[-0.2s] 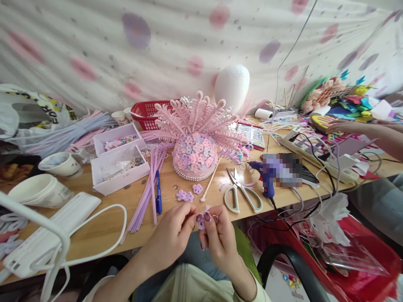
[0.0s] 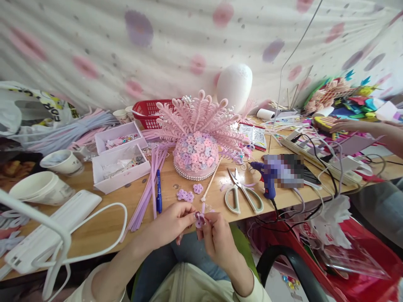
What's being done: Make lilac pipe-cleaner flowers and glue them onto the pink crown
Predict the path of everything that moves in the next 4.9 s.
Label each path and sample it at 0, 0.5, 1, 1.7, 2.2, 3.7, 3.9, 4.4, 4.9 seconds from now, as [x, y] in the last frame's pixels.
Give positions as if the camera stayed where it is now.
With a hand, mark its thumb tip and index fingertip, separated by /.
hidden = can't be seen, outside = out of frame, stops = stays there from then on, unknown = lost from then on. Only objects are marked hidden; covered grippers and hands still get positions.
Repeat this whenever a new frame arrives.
left hand: [208, 212]/[198, 223] [197, 213]/[200, 217] [193, 218]/[200, 217] [195, 217]/[190, 214] [197, 219]/[206, 216] [198, 220]/[194, 225] [199, 213]/[199, 223] [199, 216]/[198, 227] [202, 221]/[196, 232]
right hand: [201, 219]/[202, 223] [206, 208]/[202, 216] [203, 210]/[201, 216] [204, 212]/[199, 222] [209, 208]/[206, 217] [203, 221]/[197, 223] [211, 213]/[204, 207] [205, 216]/[198, 217] [204, 219]/[201, 225]

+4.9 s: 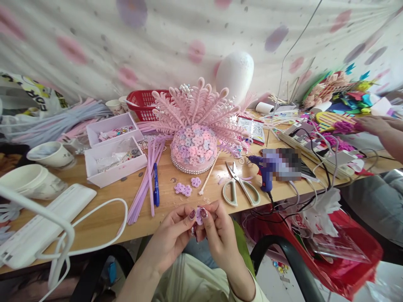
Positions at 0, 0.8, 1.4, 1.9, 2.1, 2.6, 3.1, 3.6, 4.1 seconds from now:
lilac pipe-cleaner flower: [198, 216] [194, 215] [190, 213] [188, 218] [187, 218] [187, 213] [190, 216] [194, 213] [190, 211]
left hand: [200, 214]/[194, 225] [188, 206]/[185, 216] [186, 208]/[187, 214] [184, 214]/[184, 229] [185, 210]/[184, 226] [176, 204]/[185, 211] [190, 213]/[196, 215] [196, 217]/[200, 213] [189, 210]/[192, 211]
right hand: [203, 212]/[199, 218] [204, 209]/[192, 216] [192, 214]/[194, 219] [190, 214]/[192, 232] [192, 211]/[192, 230] [193, 210]/[190, 229] [195, 214]/[194, 231] [200, 212]/[194, 229] [207, 210]/[199, 232]

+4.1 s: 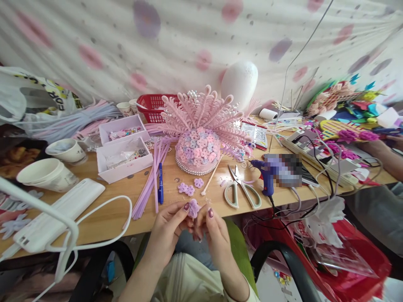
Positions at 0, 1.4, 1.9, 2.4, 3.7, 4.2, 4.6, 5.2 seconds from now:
lilac pipe-cleaner flower: [193, 208] [156, 212] [183, 220] [178, 209] [167, 200] [174, 199] [169, 199] [183, 181]
scissors with pale handles: [239, 186] [222, 221] [199, 236] [192, 229] [229, 209] [237, 187] [236, 181] [238, 185]
left hand: [193, 207]/[195, 209] [155, 199]/[158, 204] [182, 205]/[182, 209] [181, 205]/[179, 197] [168, 197]/[165, 194] [177, 196]/[171, 191] [169, 200]/[166, 192] [178, 182]/[181, 177]
right hand: [210, 208]/[201, 229] [241, 246]/[220, 211] [192, 256]/[190, 231] [185, 249]/[188, 220] [215, 213]/[222, 199] [237, 191]/[242, 184] [236, 187]/[239, 181] [220, 184]/[216, 186]

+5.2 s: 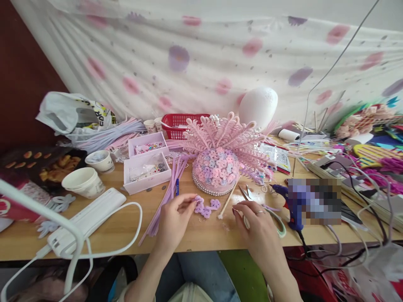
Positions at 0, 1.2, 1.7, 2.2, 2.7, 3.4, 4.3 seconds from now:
blue pen: [177, 187] [177, 187] [177, 187] [177, 187] [177, 187] [177, 187] [178, 195]
lilac pipe cleaner: hidden hidden hidden hidden [167, 190] [228, 241] [239, 232]
left hand: [195, 202]/[197, 198] [177, 212]/[180, 207] [177, 213]/[180, 207] [172, 210]/[178, 204] [155, 202]/[161, 203] [177, 275]/[187, 271] [179, 209]/[176, 217]
right hand: [239, 211]/[234, 211] [223, 213]/[221, 211] [219, 210]/[216, 209] outside unknown

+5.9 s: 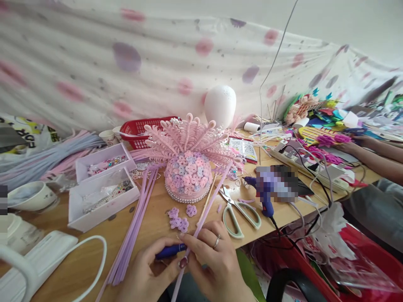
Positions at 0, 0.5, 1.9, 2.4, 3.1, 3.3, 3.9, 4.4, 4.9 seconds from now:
blue pen: [179, 248] [176, 271] [148, 265] outside outside [148, 284] outside [158, 297] [167, 296]
lilac pipe cleaner: [201, 222] [217, 236] [173, 263] outside outside [161, 272] outside [175, 278] [180, 278]
left hand: [185, 254]/[184, 243] [186, 278]/[176, 271] [154, 279]/[143, 274] outside outside [145, 301]/[137, 285] outside [163, 299]/[151, 293] [175, 300]/[163, 291]
right hand: [193, 246]/[176, 237] [198, 262]/[181, 261] [179, 277]/[177, 280] [193, 250]/[198, 252] [197, 259]/[195, 264] [181, 269]/[183, 273] [183, 290]/[183, 289] [186, 278]/[180, 284] [192, 266]/[183, 269]

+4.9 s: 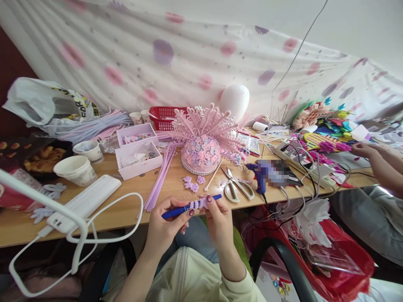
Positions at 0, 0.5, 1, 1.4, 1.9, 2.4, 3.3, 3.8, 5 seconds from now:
blue pen: [191, 206] [194, 205] [194, 203] [192, 202] [198, 198] [201, 194] [169, 177] stops
lilac pipe cleaner: [198, 204] [197, 205] [193, 203] [194, 201] [202, 196] [204, 190] [207, 185] [203, 197] [210, 202]
left hand: [195, 210]/[186, 209] [195, 207]/[187, 199] [190, 204]/[183, 197] [189, 205]/[180, 199] [190, 200]/[185, 196] [191, 203]/[193, 197] [207, 187]/[209, 180] [197, 187]/[203, 190] [205, 191]/[210, 196]
right hand: [206, 197]/[198, 204] [201, 200]/[195, 216] [196, 203]/[192, 202] [196, 202]/[192, 197] [197, 196]/[192, 197] [202, 194]/[196, 195] [211, 185]/[202, 195] [208, 190]/[200, 195] [218, 194]/[213, 206]

